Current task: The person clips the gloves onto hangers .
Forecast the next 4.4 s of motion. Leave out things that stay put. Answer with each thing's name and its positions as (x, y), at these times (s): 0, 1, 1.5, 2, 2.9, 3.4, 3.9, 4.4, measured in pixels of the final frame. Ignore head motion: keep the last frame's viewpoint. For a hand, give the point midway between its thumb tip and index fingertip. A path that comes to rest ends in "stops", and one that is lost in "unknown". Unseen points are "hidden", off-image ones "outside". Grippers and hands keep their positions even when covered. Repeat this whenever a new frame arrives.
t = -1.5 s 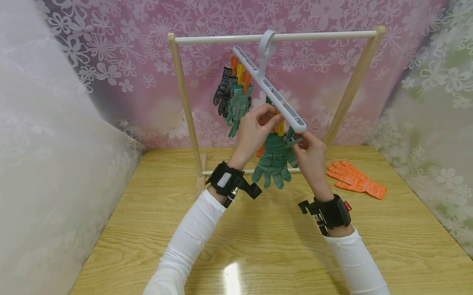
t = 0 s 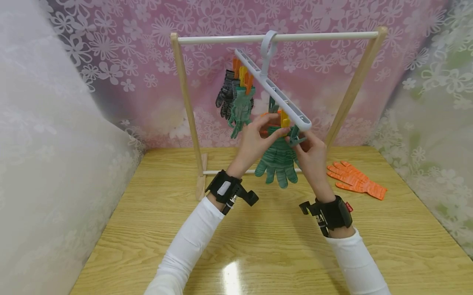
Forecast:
green knit glove: (279, 158) (297, 155) (301, 153) (289, 150) stops
orange knit glove: (356, 180) (356, 180) (356, 180) (356, 180) (353, 176) (352, 182) (356, 199) (351, 210)
left hand: (287, 124) (309, 130) (312, 130) (309, 133) (304, 135) stops
right hand: (293, 133) (291, 156) (298, 160) (333, 154) (343, 160) (341, 166) (349, 177) (352, 207)

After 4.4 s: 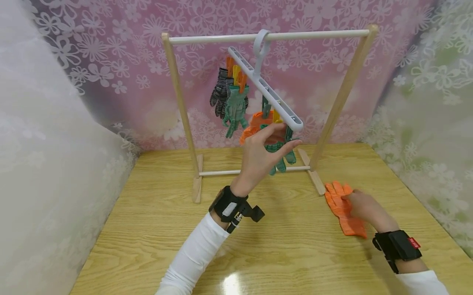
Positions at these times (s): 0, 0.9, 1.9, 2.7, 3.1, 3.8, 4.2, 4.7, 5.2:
orange knit glove: (346, 210) (327, 214) (306, 224) (298, 223) (296, 222) (290, 215) (282, 208) (279, 199) (283, 187)
right hand: (348, 206) (325, 211) (298, 215) (288, 195) (283, 197) (274, 193) (267, 187) (275, 178) (283, 170)

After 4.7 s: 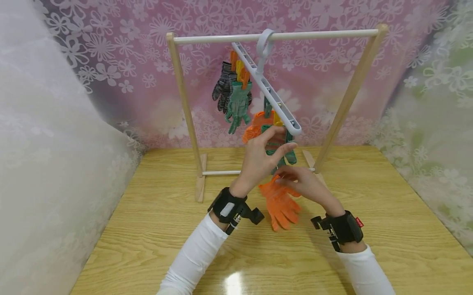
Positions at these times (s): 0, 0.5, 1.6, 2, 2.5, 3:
orange knit glove: (280, 201) (283, 189) (284, 173) (284, 171) (283, 172) hidden
right hand: (278, 179) (287, 171) (297, 154) (297, 151) (297, 149) unknown

